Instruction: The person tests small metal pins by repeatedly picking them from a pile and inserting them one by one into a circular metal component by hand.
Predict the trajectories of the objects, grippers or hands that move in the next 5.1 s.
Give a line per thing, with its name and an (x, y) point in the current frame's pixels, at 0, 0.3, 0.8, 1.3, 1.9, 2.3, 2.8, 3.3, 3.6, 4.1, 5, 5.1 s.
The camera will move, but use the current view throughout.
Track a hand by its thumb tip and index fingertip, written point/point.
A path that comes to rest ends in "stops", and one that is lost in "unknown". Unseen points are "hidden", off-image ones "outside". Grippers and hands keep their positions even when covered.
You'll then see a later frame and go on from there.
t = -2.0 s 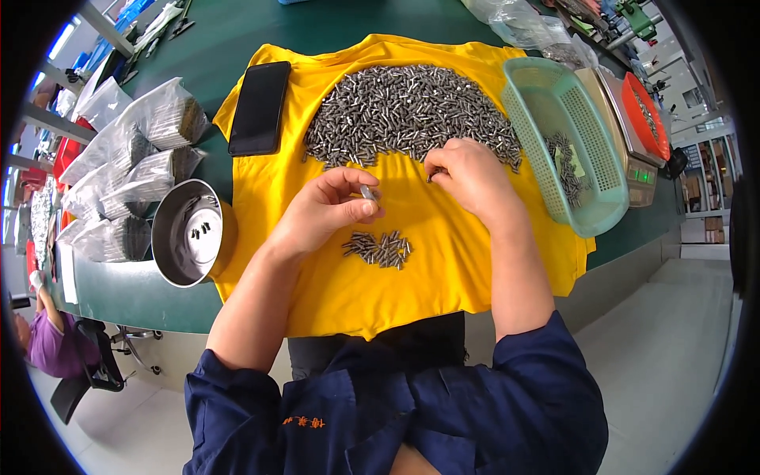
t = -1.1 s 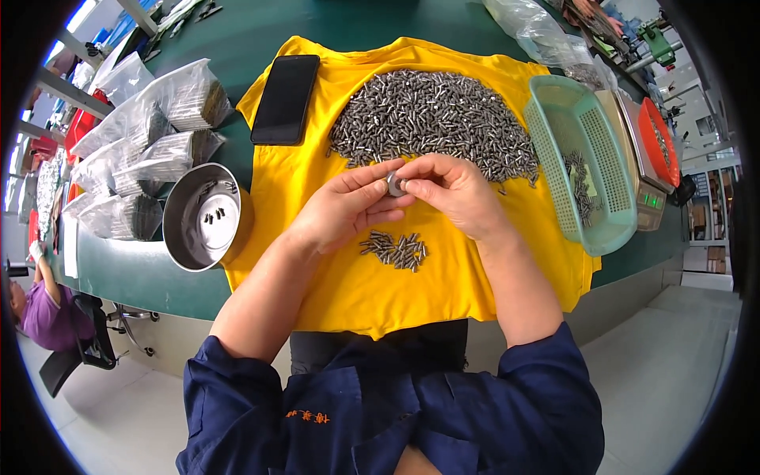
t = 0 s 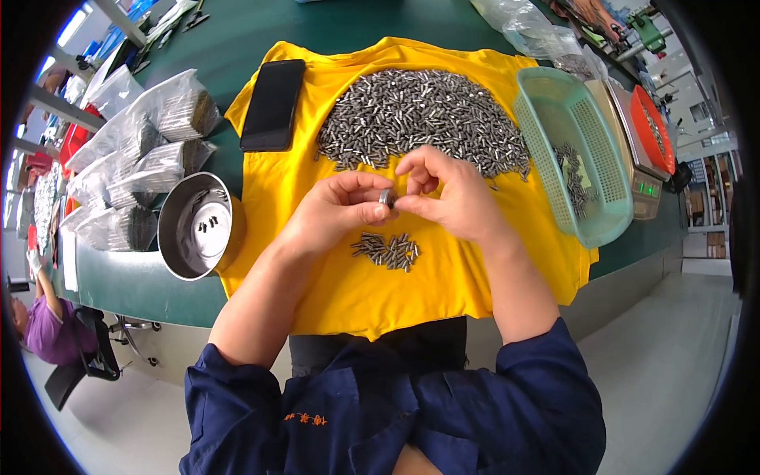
small metal pin: (393, 203) (400, 217) hidden hidden hidden hidden hidden hidden hidden hidden hidden hidden
small metal pin: hidden hidden hidden hidden (394, 189) (385, 208) (396, 206) (395, 196) (394, 188) hidden hidden hidden
small metal pin: hidden hidden hidden hidden hidden hidden hidden hidden (412, 170) (384, 202) (389, 192) (388, 190)
left hand: (381, 207)/(389, 186) (386, 226)/(397, 201) (377, 200)/(377, 195) (371, 186)/(384, 174) (381, 189)/(390, 168) (374, 210)/(381, 189) (382, 215)/(391, 191) (383, 207)/(389, 181) (380, 198)/(386, 174) (373, 186)/(386, 171) (377, 192)/(384, 171) (378, 193)/(384, 172)
right hand: (407, 199)/(408, 184) (449, 178)/(448, 171) (449, 177)/(448, 172) (444, 175)/(442, 170) (406, 191)/(407, 184) (396, 209)/(396, 197) (455, 163)/(450, 157) (439, 178)/(438, 175) (421, 176)/(415, 169) (395, 195)/(391, 190) (400, 192)/(401, 184) (400, 192)/(403, 185)

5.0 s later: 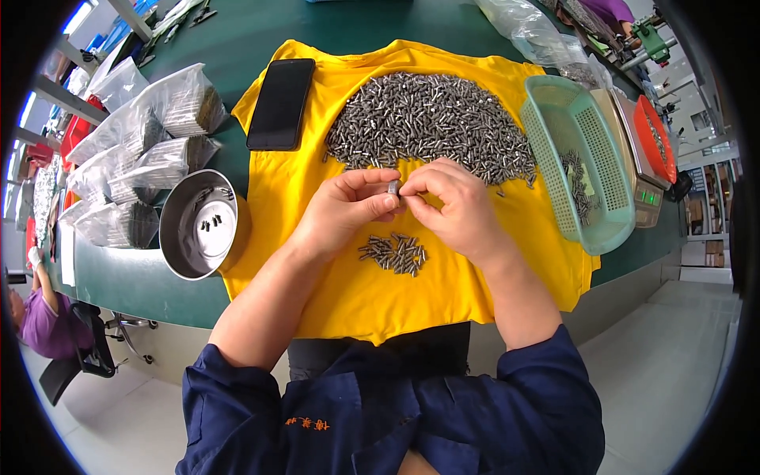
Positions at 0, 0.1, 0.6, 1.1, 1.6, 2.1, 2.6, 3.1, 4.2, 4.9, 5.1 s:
round metal ring gauge: (393, 189) (394, 188) (406, 219) (382, 190) (396, 186) (394, 186) (407, 216) (402, 207) (395, 190) (404, 208) (418, 245)
small metal pin: (400, 195) (400, 194) (414, 225) (396, 229) (396, 229) (396, 229) hidden hidden hidden hidden hidden
small metal pin: hidden hidden hidden hidden (406, 184) (400, 191) (414, 219) hidden hidden hidden hidden
small metal pin: hidden hidden hidden hidden hidden hidden hidden hidden (402, 196) (411, 212) (414, 216)
left hand: (388, 195)/(395, 174) (389, 196)/(395, 175) (399, 230)/(410, 206) (386, 193)/(391, 179) (384, 188)/(398, 169) (387, 191)/(395, 174) (404, 228)/(413, 206) (405, 225)/(411, 203) (390, 195)/(396, 177) (401, 219)/(408, 197) (410, 254)/(421, 230)
right hand: (411, 196)/(413, 188) (412, 196)/(415, 188) (446, 170)/(447, 165) (436, 178)/(436, 178) (412, 183)/(411, 179) (410, 191)/(413, 186) (438, 162)/(439, 152) (429, 170)/(432, 170) (413, 196)/(415, 190) (430, 186)/(432, 174) (455, 162)/(456, 155)

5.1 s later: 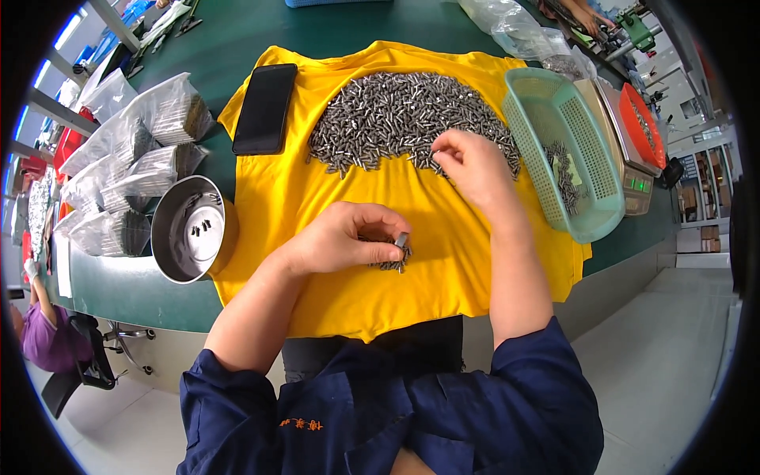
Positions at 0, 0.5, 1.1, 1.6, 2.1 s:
round metal ring gauge: (401, 241) (375, 202) (378, 187) stops
small metal pin: hidden hidden (385, 189) (382, 196) (385, 228)
left hand: (394, 251)/(403, 227) (380, 210)/(387, 190) (367, 190)/(380, 173) (373, 198)/(381, 180) (375, 200)/(382, 180)
right hand: (435, 158)/(436, 151) (418, 161)/(421, 159) (397, 189)/(395, 182) (398, 198)/(399, 192) (414, 211)/(407, 205)

